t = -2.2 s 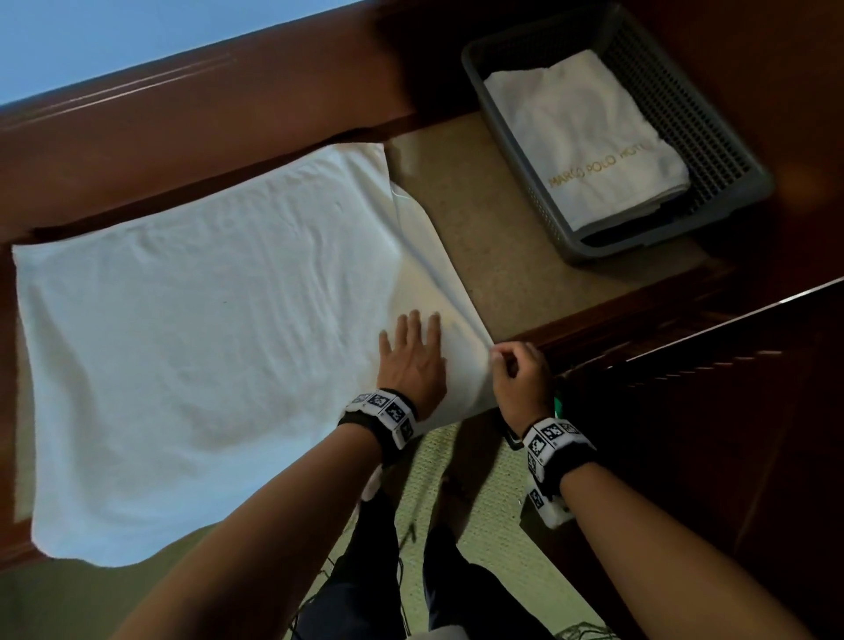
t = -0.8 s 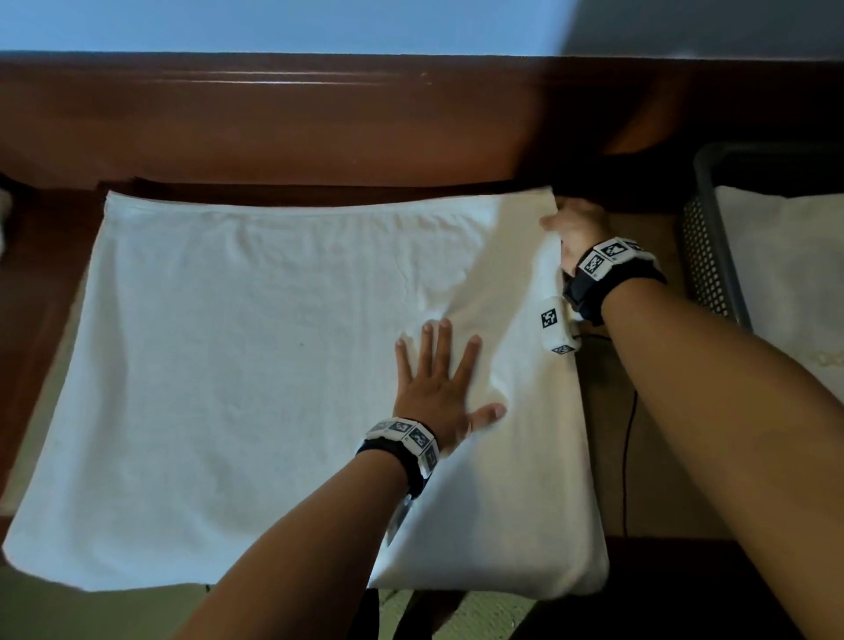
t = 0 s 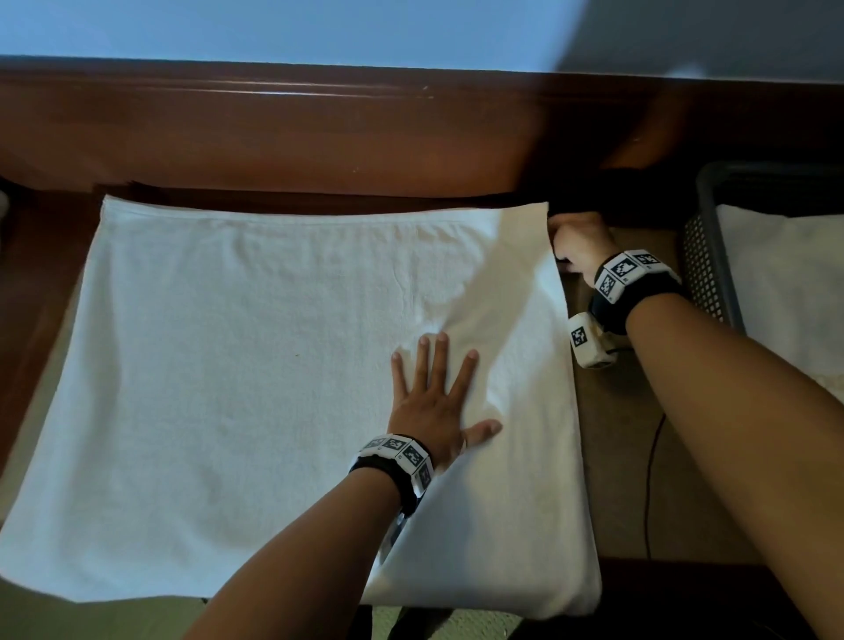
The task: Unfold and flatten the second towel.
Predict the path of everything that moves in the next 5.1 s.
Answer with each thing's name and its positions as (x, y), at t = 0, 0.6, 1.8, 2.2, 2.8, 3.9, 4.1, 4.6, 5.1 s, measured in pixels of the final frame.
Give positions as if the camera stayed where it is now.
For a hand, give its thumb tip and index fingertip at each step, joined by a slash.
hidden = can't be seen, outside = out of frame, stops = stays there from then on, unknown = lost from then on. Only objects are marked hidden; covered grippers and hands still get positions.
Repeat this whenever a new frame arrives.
white hotel towel with gold lettering: (320, 393) (319, 392) (324, 390) (320, 396) (321, 409) (276, 443) (256, 447) (242, 451) (202, 466)
left hand: (498, 422)/(470, 352) (498, 421)/(471, 351) (497, 421)/(470, 352) (496, 421)/(468, 350) (423, 529)/(419, 473) (64, 516)/(47, 527) (58, 516)/(39, 501) outside outside
right hand: (557, 240)/(537, 237) (539, 262)/(541, 255) (575, 231)/(588, 206) (527, 378)/(551, 335) (457, 533)/(468, 473) (162, 517)/(219, 460) (146, 510)/(209, 454) (145, 510)/(202, 455) (145, 511)/(198, 456)

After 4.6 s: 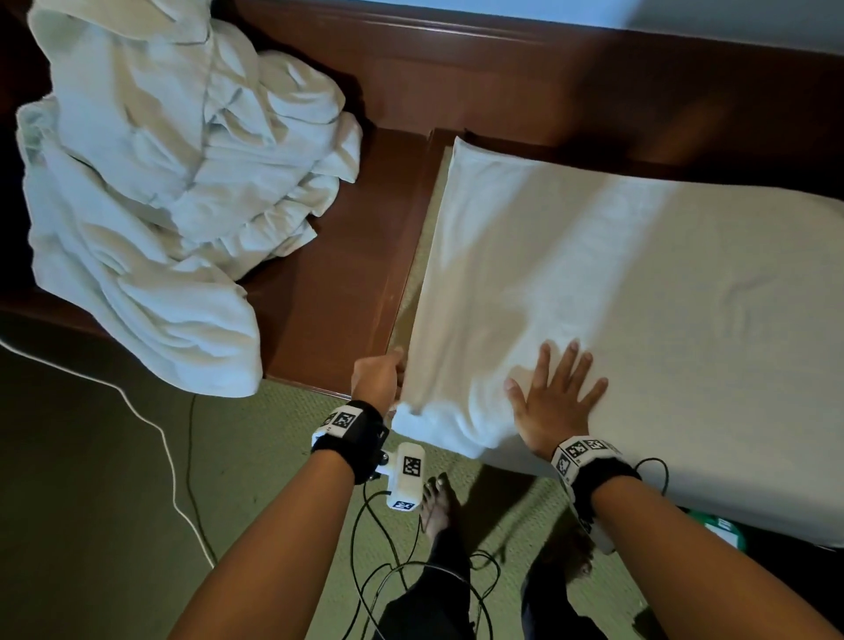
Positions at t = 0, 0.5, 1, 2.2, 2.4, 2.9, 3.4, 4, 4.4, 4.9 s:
white hotel towel with gold lettering: (657, 337) (654, 335) (661, 337) (648, 343) (636, 340) (594, 342) (600, 341) (620, 316) (608, 308) (594, 290)
left hand: (403, 348)/(407, 374) (410, 381)/(427, 385) (462, 385)/(454, 383) (446, 383)/(421, 363) (414, 398)/(407, 375) (377, 402)/(373, 399) (401, 391)/(394, 387) (418, 306)/(407, 319) (466, 239)/(444, 258) (470, 182)/(446, 211)
right hand: (512, 380)/(552, 348) (515, 381)/(552, 348) (513, 377)/(544, 348) (473, 350)/(477, 368) (461, 351)/(473, 369) (423, 359)/(409, 357) (474, 367)/(488, 328) (484, 326)/(496, 292) (483, 274)/(495, 244) (485, 253)/(508, 223)

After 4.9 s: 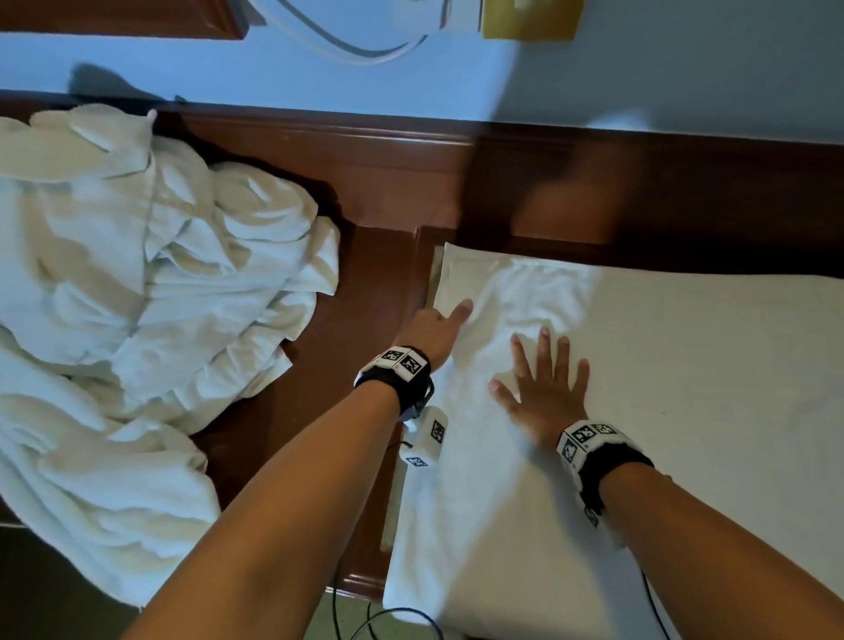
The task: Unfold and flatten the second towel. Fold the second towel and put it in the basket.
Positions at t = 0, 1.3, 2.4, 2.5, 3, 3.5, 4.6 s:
white hotel towel with gold lettering: (640, 442) (627, 400) (699, 473) (697, 476) (711, 493) (693, 473) (776, 563)
left hand: (469, 301)/(444, 337) (433, 260)/(441, 246) (523, 523)/(516, 459) (510, 542)/(506, 481) (507, 576)/(482, 515) outside outside
right hand: (494, 381)/(517, 338) (542, 262)/(542, 258) (567, 547)/(572, 481) (589, 574)/(593, 508) (667, 630)/(679, 567) outside outside

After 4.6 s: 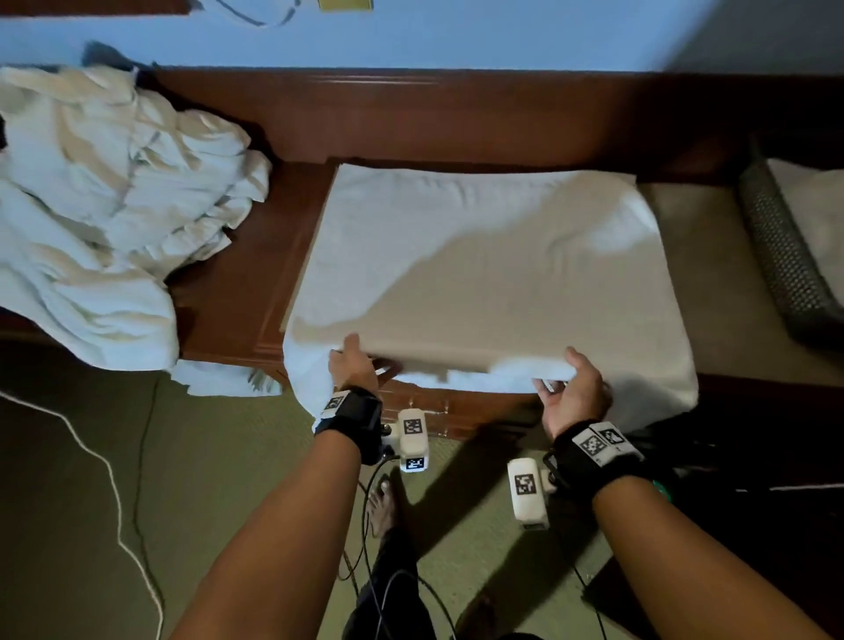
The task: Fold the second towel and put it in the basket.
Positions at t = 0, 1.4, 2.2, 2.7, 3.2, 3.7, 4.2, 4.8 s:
white hotel towel with gold lettering: (488, 284) (479, 198) (484, 199) (489, 203) (489, 209) (498, 197) (498, 197) (464, 199)
left hand: (359, 337)/(362, 346) (385, 158)/(392, 170) (517, 223)/(504, 190) (529, 217)/(507, 192) (531, 219)/(507, 193) (530, 218)/(508, 190) (462, 237)/(456, 212) (344, 193)/(341, 180)
right hand: (563, 352)/(567, 362) (564, 155)/(570, 169) (601, 192)/(599, 177) (620, 181)/(626, 177) (630, 177)/(644, 180) (589, 227)/(604, 204) (487, 230)/(498, 209) (380, 222)/(399, 205)

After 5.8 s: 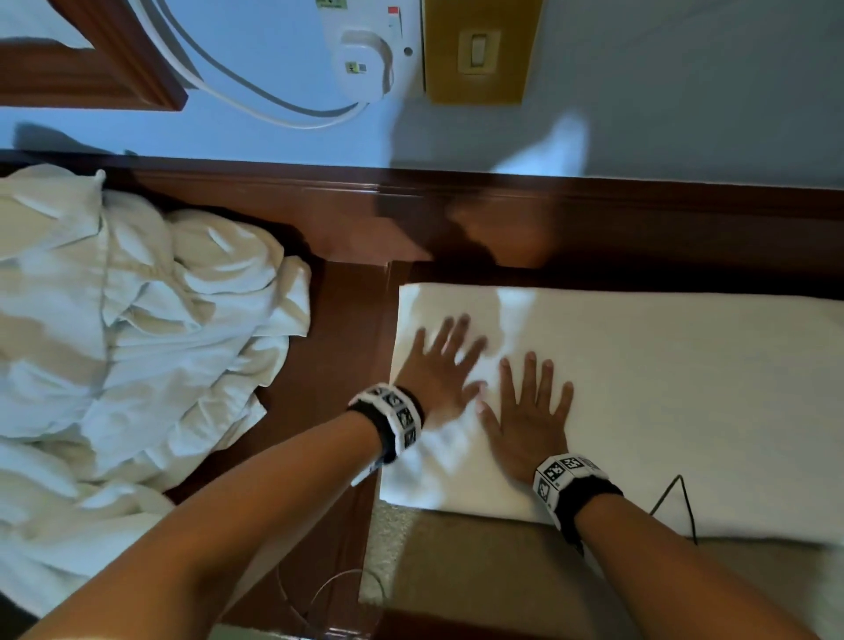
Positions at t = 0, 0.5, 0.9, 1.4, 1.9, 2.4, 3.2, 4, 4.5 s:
white hotel towel with gold lettering: (633, 406) (633, 406) (646, 415) (668, 424) (728, 417) (742, 417) (736, 411) (759, 417) (769, 422)
left hand: (481, 377)/(480, 332) (453, 450)/(441, 399) (438, 432)/(387, 418) (454, 433)/(437, 411) (691, 464)/(669, 451) (609, 435)/(588, 381) (640, 443)/(615, 385) stops
right hand: (486, 402)/(510, 361) (496, 414)/(507, 370) (516, 453)/(525, 407) (533, 443)/(530, 408) (711, 359)/(659, 385) (645, 405)/(658, 403) (687, 329)/(699, 321) (675, 390)/(687, 400) (659, 453)/(661, 398)

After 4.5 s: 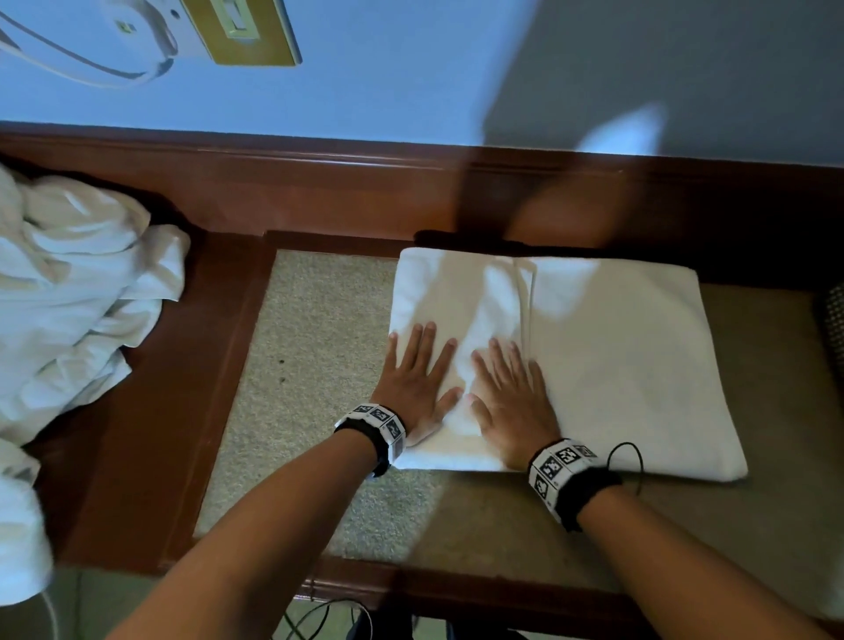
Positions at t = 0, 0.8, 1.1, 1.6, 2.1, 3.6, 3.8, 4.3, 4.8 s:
white hotel towel with gold lettering: (561, 363) (542, 363) (531, 367) (464, 357) (460, 354) (448, 396) (472, 537) hidden outside
left hand: (460, 387)/(449, 338) (515, 392)/(495, 344) (496, 380)/(489, 354) (397, 320)/(424, 346) (414, 347)/(389, 318) (415, 441)/(434, 385) (422, 449)/(441, 390) unknown
right hand: (472, 395)/(479, 346) (670, 393)/(698, 400) (608, 368)/(628, 331) (421, 376)/(428, 366) (471, 374)/(493, 333) (519, 387)/(512, 364) (524, 506)/(598, 369) unknown

